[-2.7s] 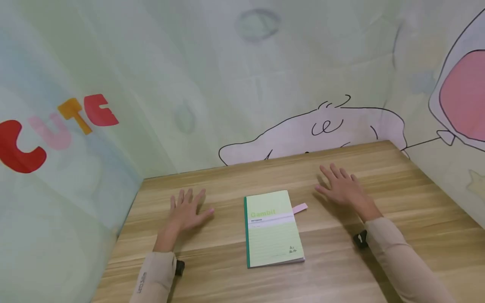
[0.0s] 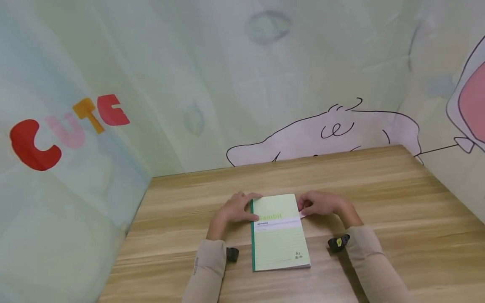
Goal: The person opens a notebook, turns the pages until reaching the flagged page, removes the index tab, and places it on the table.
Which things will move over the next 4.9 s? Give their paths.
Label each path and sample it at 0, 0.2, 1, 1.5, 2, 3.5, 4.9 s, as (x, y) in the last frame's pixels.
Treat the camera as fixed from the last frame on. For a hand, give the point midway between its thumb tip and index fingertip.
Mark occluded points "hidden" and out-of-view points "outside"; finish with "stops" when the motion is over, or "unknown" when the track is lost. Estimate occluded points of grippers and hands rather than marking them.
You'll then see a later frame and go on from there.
green-covered lined notebook: (278, 231) (278, 230) (277, 229) (277, 231) (277, 233) (254, 238) (255, 237)
left hand: (252, 205) (252, 204) (249, 202) (248, 198) (245, 193) (209, 201) (235, 213)
right hand: (291, 211) (290, 210) (283, 199) (280, 202) (278, 205) (279, 205) (284, 207)

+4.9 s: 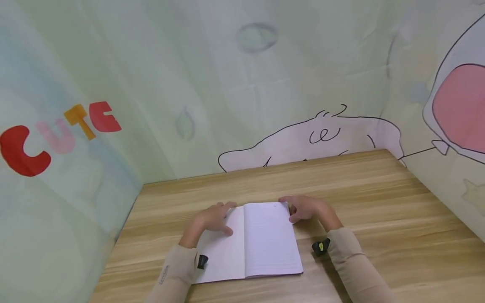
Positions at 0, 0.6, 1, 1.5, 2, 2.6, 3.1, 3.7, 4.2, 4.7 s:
left hand: (227, 217) (246, 210) (246, 211) (245, 210) (244, 206) (243, 198) (248, 197) (255, 198) stops
right hand: (275, 210) (275, 209) (274, 209) (275, 207) (275, 208) (275, 208) (275, 209) (273, 205) (272, 200) (268, 203)

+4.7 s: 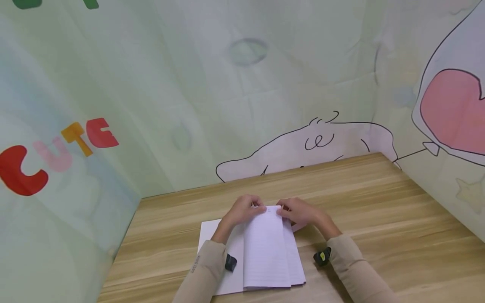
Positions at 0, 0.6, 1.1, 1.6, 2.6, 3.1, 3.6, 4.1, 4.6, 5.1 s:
left hand: (255, 207) (253, 204) (250, 207) (249, 215) (245, 222) (236, 215) (216, 220) (205, 226) (205, 229) (213, 230)

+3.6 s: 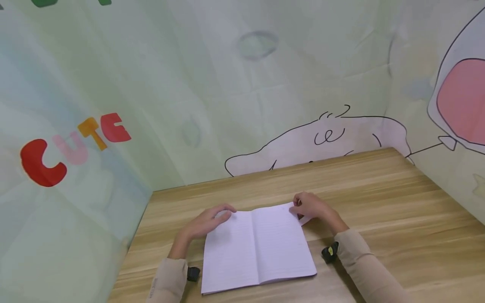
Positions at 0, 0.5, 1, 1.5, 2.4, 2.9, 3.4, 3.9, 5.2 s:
left hand: (225, 213) (215, 220) (214, 223) (223, 223) (260, 216) (265, 201) (264, 199) (261, 196) (238, 189)

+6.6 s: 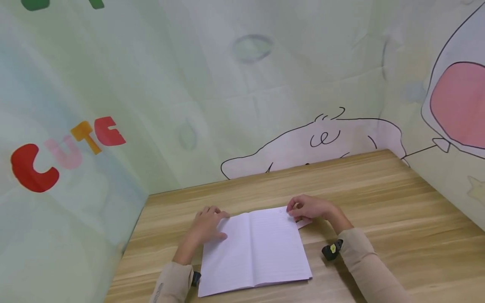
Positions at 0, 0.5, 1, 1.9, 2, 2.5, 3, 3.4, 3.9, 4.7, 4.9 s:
left hand: (221, 224) (238, 221) (253, 220) (254, 220) (254, 220) (259, 211) stops

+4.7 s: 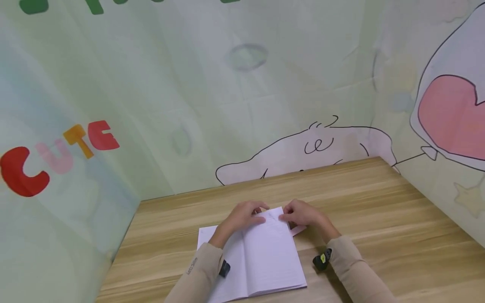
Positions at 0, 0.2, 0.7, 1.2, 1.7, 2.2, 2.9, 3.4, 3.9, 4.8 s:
left hand: (257, 213) (256, 214) (246, 217) (236, 221) (225, 226) (215, 227) (218, 229) (233, 226) (248, 223) (254, 209)

